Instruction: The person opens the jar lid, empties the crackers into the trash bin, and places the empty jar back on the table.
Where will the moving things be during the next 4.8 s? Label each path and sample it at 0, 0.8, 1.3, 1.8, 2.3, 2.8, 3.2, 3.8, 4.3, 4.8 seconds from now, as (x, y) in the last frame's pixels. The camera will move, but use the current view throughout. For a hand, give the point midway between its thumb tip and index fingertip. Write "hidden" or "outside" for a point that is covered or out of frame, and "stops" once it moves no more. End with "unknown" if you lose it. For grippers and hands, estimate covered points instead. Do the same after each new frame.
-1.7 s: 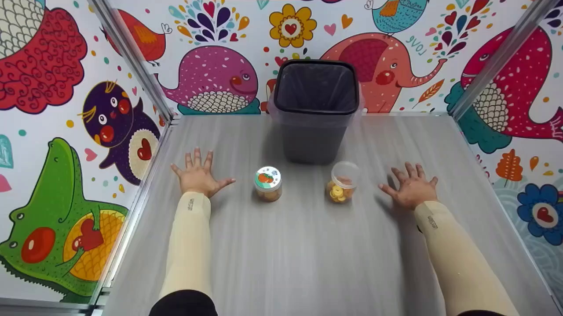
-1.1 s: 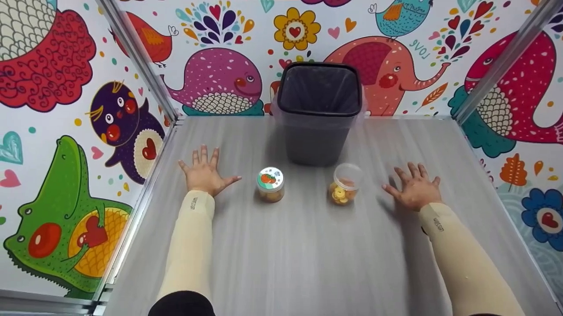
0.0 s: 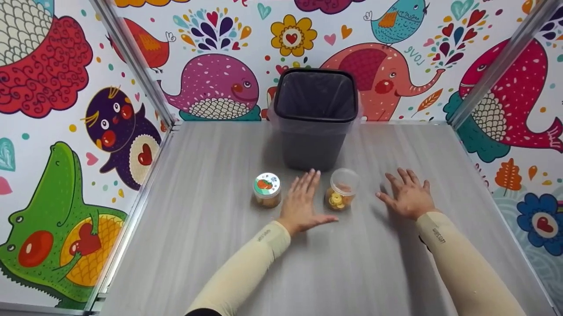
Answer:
left hand: (328, 198) (338, 202) (340, 199) (340, 200) (340, 200) stops
right hand: (382, 188) (377, 191) (359, 190) (351, 189) stops

